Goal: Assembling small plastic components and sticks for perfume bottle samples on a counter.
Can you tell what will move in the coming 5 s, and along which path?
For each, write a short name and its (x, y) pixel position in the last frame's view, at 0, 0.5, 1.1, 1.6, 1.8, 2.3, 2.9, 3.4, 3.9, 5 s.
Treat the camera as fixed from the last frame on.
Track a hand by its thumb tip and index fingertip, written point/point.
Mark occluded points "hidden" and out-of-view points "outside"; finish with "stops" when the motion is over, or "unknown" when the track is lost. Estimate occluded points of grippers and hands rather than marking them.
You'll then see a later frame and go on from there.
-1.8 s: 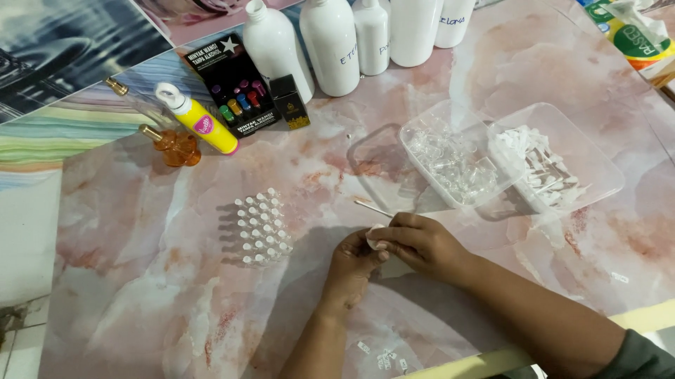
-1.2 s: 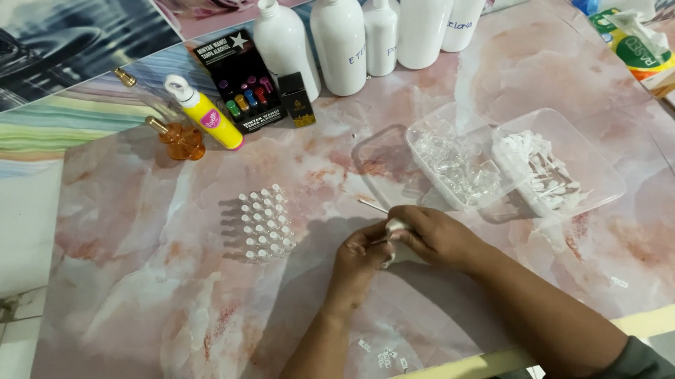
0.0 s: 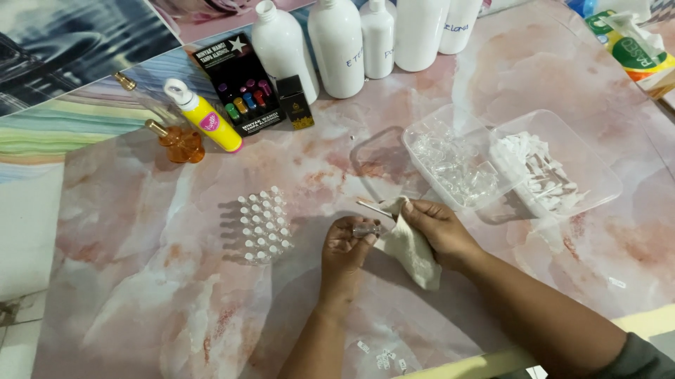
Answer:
cream cloth: (409, 247) (386, 248) (399, 253) (401, 256) (399, 252) (391, 236) (401, 258) (396, 249) (400, 253) (457, 223)
small clear sample vial: (365, 228) (379, 234) (375, 242) (379, 238) (391, 242) hidden hidden hidden hidden hidden
left hand: (374, 236)/(359, 222) (384, 241)/(379, 231) (383, 241)/(382, 229) (387, 239)/(382, 231) (389, 246)/(390, 237) (375, 239)/(387, 267) (384, 241)/(384, 229) (381, 239)/(380, 224) (393, 246)/(388, 234) (368, 230)/(358, 214)
right hand: (402, 203)/(392, 208) (392, 236)/(393, 229) (406, 232)/(408, 218) (392, 234)/(385, 219) (400, 248)/(395, 233) (391, 270)/(390, 266) (398, 230)/(396, 221) (394, 227)/(392, 215) (396, 233)/(395, 216) (385, 237)/(371, 207)

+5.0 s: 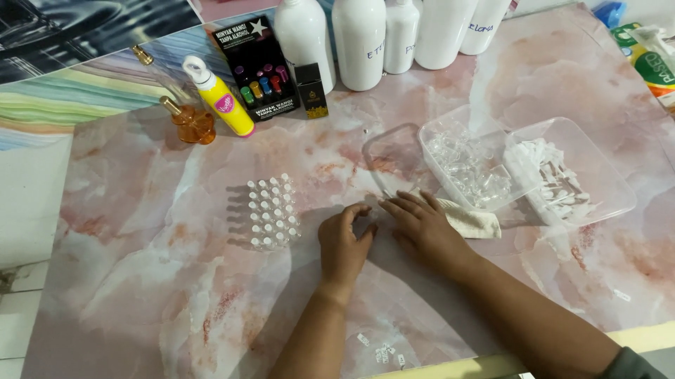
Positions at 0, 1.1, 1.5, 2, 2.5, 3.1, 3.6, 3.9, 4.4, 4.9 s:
white plastic vial stopper: hidden hidden hidden hidden hidden (386, 186) (385, 201) (387, 203) stops
left hand: (377, 224)/(368, 207) (368, 228)/(352, 190) (523, 206)/(516, 172) (591, 153)/(546, 161) (594, 176)/(580, 146) (409, 228)/(374, 186) (388, 218)/(383, 202) (390, 219)/(386, 201) (387, 219)/(371, 202) (387, 216)/(376, 201)
right hand: (393, 233)/(382, 202) (389, 222)/(379, 196) (549, 157)/(549, 137) (548, 191)/(540, 178) (582, 159)/(586, 146) (402, 189)/(403, 175) (392, 203)/(389, 195) stops

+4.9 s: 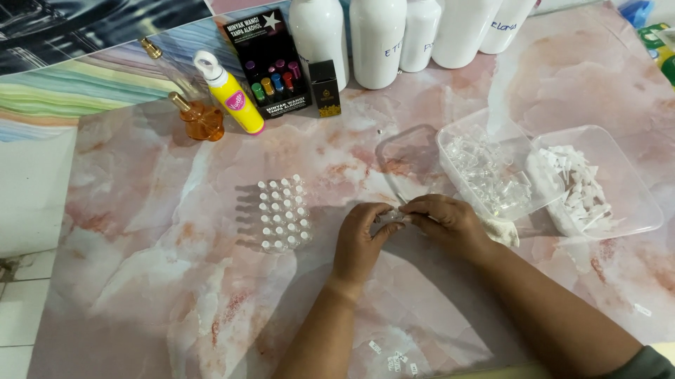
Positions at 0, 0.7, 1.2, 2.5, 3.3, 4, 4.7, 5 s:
small clear sample vial: (391, 218) (394, 221) (397, 218) (401, 217) (395, 212) (349, 184) (311, 180) (309, 181)
white plastic vial stopper: (404, 215) (407, 216) (400, 211) (398, 198) (397, 205) (349, 174) (311, 174) (308, 176)
left hand: (403, 224)/(392, 209) (409, 225)/(399, 210) (404, 220)/(398, 212) (400, 227)/(389, 188) (397, 215)/(386, 200) (388, 193)/(356, 182) (348, 190)/(321, 184) (348, 186)/(321, 180)
right hand: (408, 213)/(403, 206) (408, 214)/(409, 208) (394, 233)/(397, 197) (398, 237)/(409, 190) (399, 216)/(397, 200) (355, 187)/(354, 173) (319, 183)/(315, 168) (320, 184)/(312, 168)

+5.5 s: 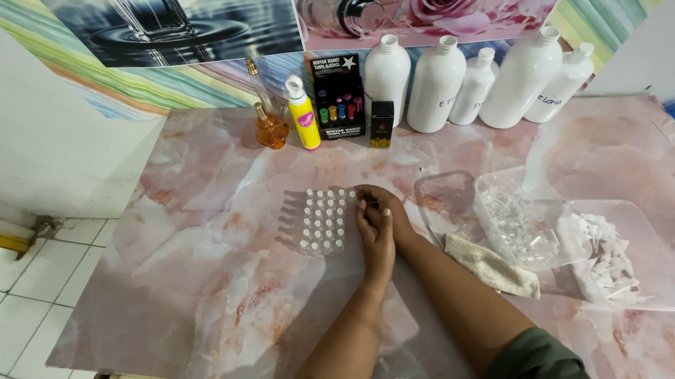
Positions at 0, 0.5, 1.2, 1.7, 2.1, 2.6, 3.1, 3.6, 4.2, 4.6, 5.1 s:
small clear sample vial: hidden hidden hidden hidden hidden hidden hidden (398, 233) (412, 240) stops
left hand: (389, 208)/(361, 200) (392, 208)/(363, 199) (407, 232)/(409, 210) (472, 275)/(466, 268) (489, 263)/(495, 254) (564, 213)/(517, 211) (536, 239)/(496, 199) (403, 236)/(399, 221) (425, 248)/(419, 230) (425, 252)/(419, 236) (429, 258)/(423, 235)
right hand: (360, 203)/(356, 188) (363, 201)/(359, 185) (405, 227)/(397, 205) (465, 274)/(457, 249) (481, 273)/(474, 247) (524, 243)/(526, 235) (541, 219)/(552, 200) (440, 238)/(443, 237) (440, 228)/(439, 212) (450, 222)/(454, 210) (436, 230)/(441, 222)

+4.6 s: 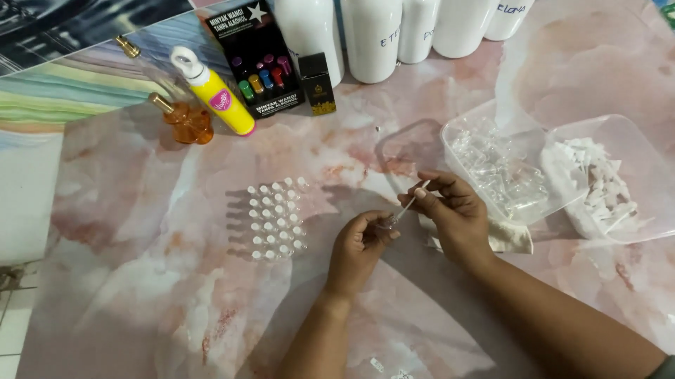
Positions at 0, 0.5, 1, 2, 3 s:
thin cotton swab: (410, 202) (396, 214) stops
left hand: (398, 232)/(388, 213) (402, 240)/(391, 213) (388, 229)/(377, 210) (364, 218)/(374, 210) (378, 224)/(369, 200)
right hand: (418, 192)/(421, 176) (404, 207)/(407, 195) (402, 203)/(404, 202) (405, 212)/(401, 203) (404, 209)/(402, 207)

